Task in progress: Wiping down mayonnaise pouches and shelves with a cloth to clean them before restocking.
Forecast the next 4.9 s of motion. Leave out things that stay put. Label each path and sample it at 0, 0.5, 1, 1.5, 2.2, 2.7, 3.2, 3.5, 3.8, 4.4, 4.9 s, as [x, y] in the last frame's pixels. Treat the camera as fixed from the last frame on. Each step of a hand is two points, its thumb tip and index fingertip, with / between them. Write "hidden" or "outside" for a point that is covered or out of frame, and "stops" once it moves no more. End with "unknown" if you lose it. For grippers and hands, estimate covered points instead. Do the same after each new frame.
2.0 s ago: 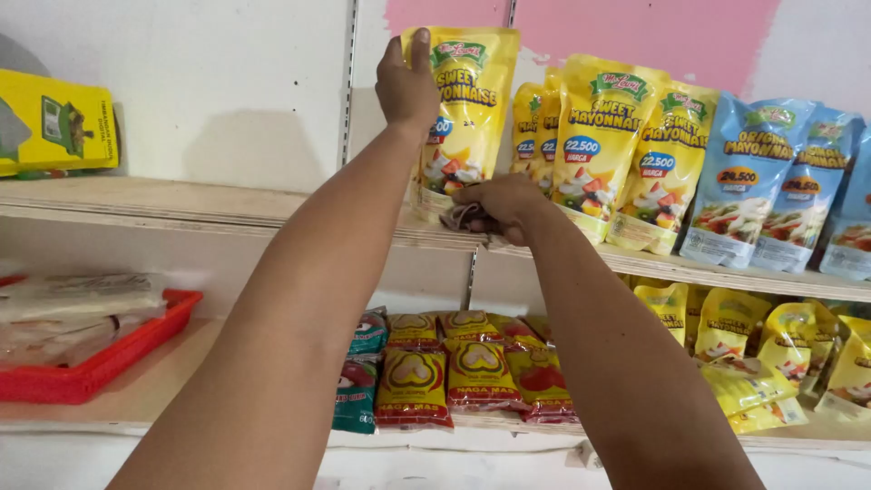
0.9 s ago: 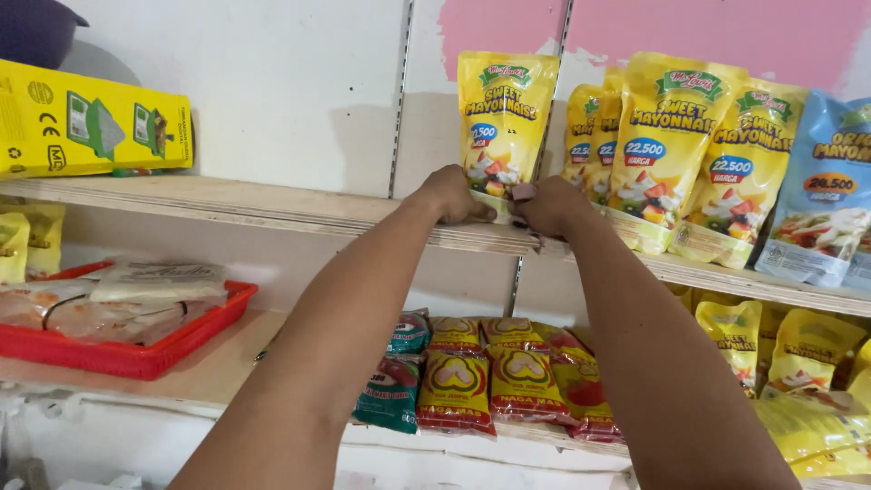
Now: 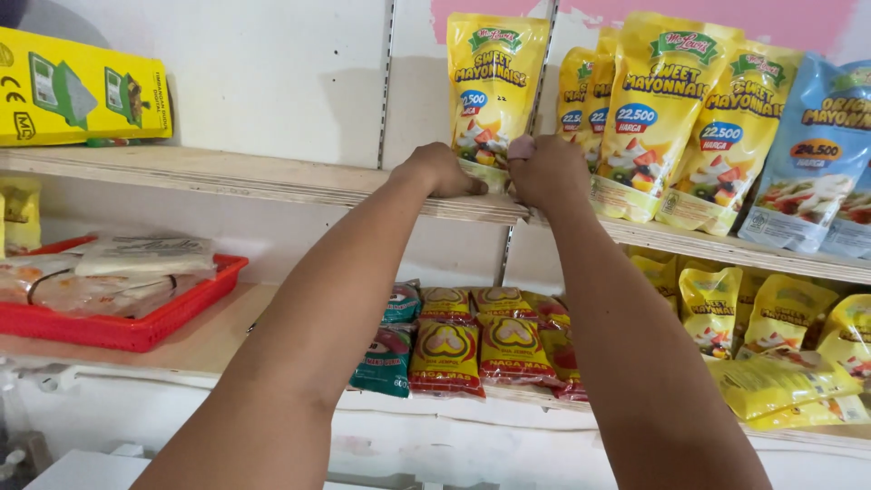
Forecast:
mauve cleaning cloth: [521, 152] [522, 206] [513, 348] outside outside outside outside outside outside outside outside
left hand: [483, 198]/[448, 173] [447, 225]/[408, 196] [442, 412]/[422, 358] outside outside outside outside outside outside outside outside
right hand: [516, 155]/[535, 162] [511, 224]/[509, 188] [477, 373]/[476, 348] outside outside outside outside outside outside outside outside

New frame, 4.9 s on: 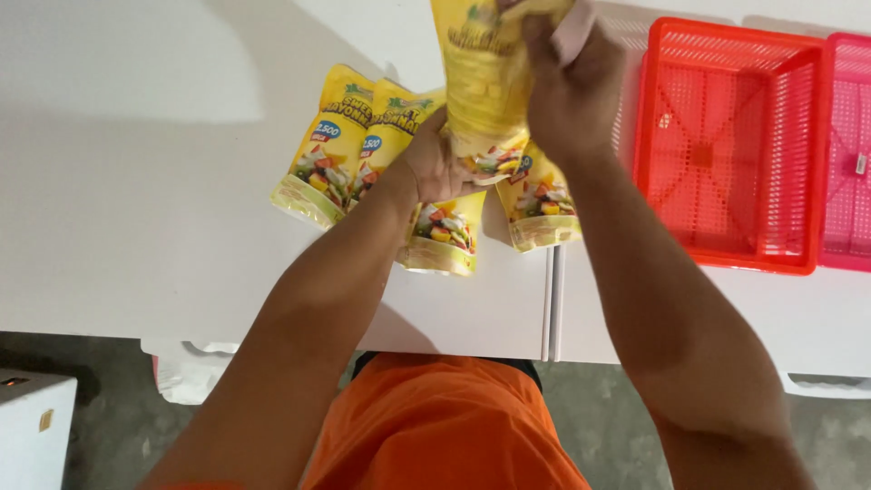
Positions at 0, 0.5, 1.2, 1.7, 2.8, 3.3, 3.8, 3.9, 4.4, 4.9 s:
mauve cleaning cloth: [572, 30] [531, 154] [324, 147] [533, 100] [470, 222] [473, 208] [488, 218] [499, 200] [557, 107] outside
yellow sweet mayonnaise pouch: [490, 82] [442, 113] [463, 153] [460, 141] [500, 90] [548, 78] [579, 84] [607, 47] outside hidden
left hand: [455, 102]/[506, 121] [463, 115]/[507, 137] [437, 110]/[474, 115] [390, 132]/[413, 120] [449, 28]/[498, 43] [570, 43]/[569, 24] outside outside unknown
right hand: [534, 25]/[530, 24] [530, 115]/[529, 130] [370, 205]/[334, 158] [509, 137]/[516, 102] [564, 131]/[499, 118] [559, 157]/[486, 147] [571, 157]/[511, 148] [584, 145]/[519, 144] [670, 22]/outside unknown

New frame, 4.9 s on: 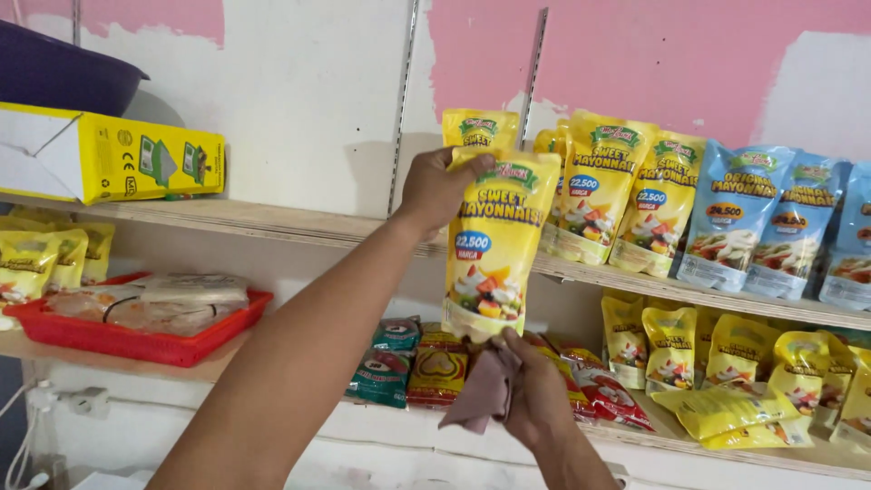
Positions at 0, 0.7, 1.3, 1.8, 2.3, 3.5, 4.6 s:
mauve cleaning cloth: [483, 389] [505, 307] [524, 295] [529, 289] [527, 288] outside outside
yellow sweet mayonnaise pouch: [495, 245] [486, 155] [481, 163] [487, 158] [491, 158] hidden hidden
left hand: [492, 159]/[494, 161] [478, 73]/[473, 76] [474, 101]/[451, 91] [469, 241]/[461, 210] [472, 241]/[462, 222] outside outside
right hand: [513, 333]/[491, 335] [500, 240]/[493, 253] [485, 237]/[501, 228] [494, 233]/[509, 221] [500, 235]/[519, 230] outside outside

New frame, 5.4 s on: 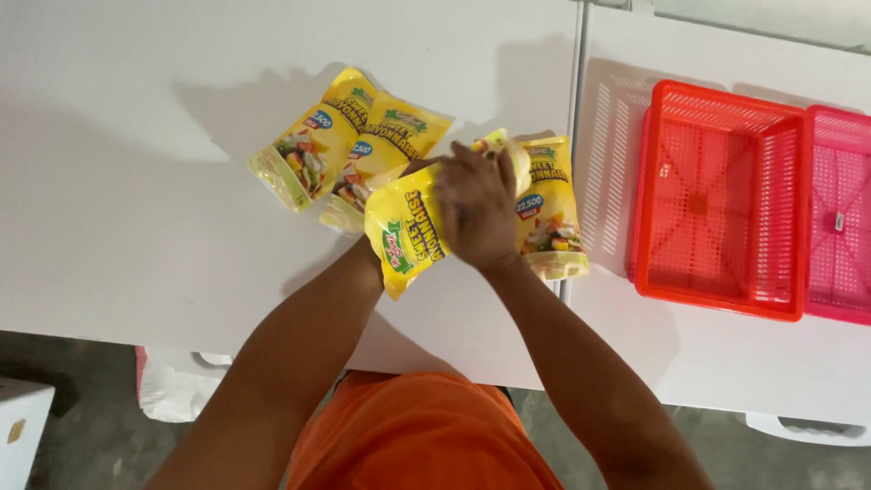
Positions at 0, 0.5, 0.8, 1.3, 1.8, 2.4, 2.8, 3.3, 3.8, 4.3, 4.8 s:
mauve cleaning cloth: [456, 197] [399, 266] [516, 148] [456, 211] [468, 253] [426, 205] [438, 208] [497, 144] [582, 56] [695, 26] outside
yellow sweet mayonnaise pouch: [433, 215] [439, 200] [449, 198] [475, 150] [439, 152] [447, 188] [469, 207] [469, 151] [523, 150] [540, 98] outside
left hand: [435, 150]/[488, 170] [421, 153]/[477, 147] [414, 147]/[470, 140] [468, 147]/[481, 131] [400, 101]/[474, 103] [450, 143]/[491, 144] [446, 142]/[489, 134] [424, 132]/[467, 144] [500, 201]/[509, 185] [518, 172]/[525, 141] outside
right hand: [443, 189]/[446, 160] [402, 247]/[400, 230] [534, 134]/[570, 116] [437, 198]/[502, 156] [458, 213]/[441, 223] [377, 267]/[361, 248] [390, 274]/[374, 262] [492, 151]/[490, 142] [549, 71]/[580, 65] outside outside

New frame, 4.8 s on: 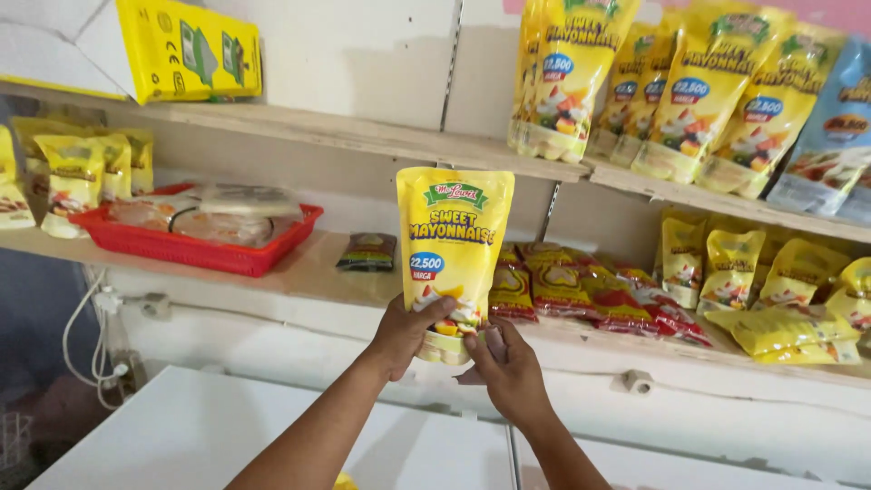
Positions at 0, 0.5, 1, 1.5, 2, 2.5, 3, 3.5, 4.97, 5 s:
mauve cleaning cloth: [487, 354] [495, 258] [495, 174] [479, 154] [466, 126] [466, 67] [421, 135] [419, 141] [425, 150] [424, 150]
yellow sweet mayonnaise pouch: [450, 261] [474, 115] [477, 33] [450, 60] [473, 55] [474, 37] [471, 56] [474, 75] [493, 91] [493, 91]
left hand: [451, 301]/[455, 287] [469, 161]/[472, 163] [480, 58]/[465, 83] [463, 78]/[452, 71] [477, 100]/[467, 81] [459, 71]/[456, 70] [399, 150]/[390, 141] [397, 151]/[392, 146] [401, 157]/[396, 154] [401, 157]/[396, 154]
right hand: [468, 339]/[473, 318] [486, 210]/[493, 204] [490, 117]/[491, 141] [479, 126]/[490, 132] [467, 116]/[477, 111] [472, 56]/[485, 35] [435, 127]/[510, 57] [440, 136]/[477, 117] [463, 136]/[487, 136] [463, 135]/[485, 137]

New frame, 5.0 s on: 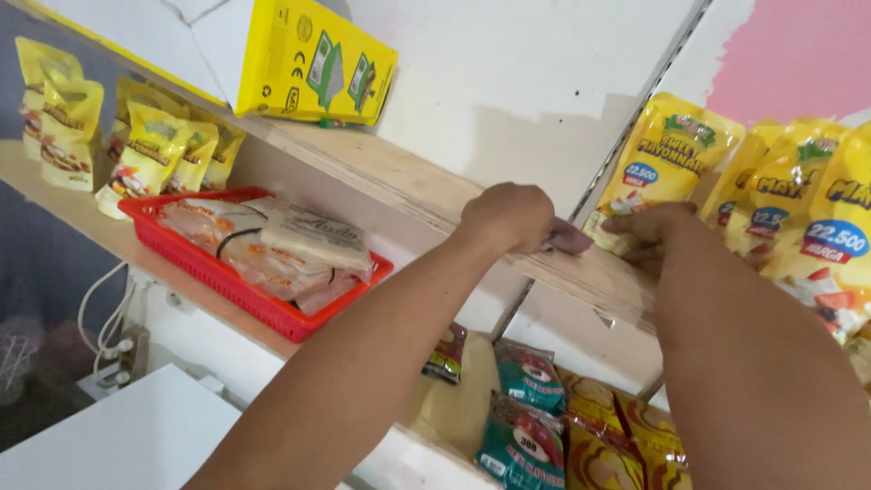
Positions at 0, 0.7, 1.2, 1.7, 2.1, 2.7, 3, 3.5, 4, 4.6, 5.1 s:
mauve cleaning cloth: [568, 238] [563, 211] [654, 321] outside outside outside outside outside outside outside outside
yellow sweet mayonnaise pouch: [663, 171] [677, 160] hidden hidden hidden hidden hidden hidden hidden hidden hidden
left hand: [534, 238]/[526, 230] [548, 204]/[536, 192] [703, 337]/[702, 315] outside outside outside outside outside outside outside outside
right hand: [602, 213]/[627, 221] [614, 260]/[653, 273] [623, 399]/[741, 312] outside outside outside outside outside outside outside outside

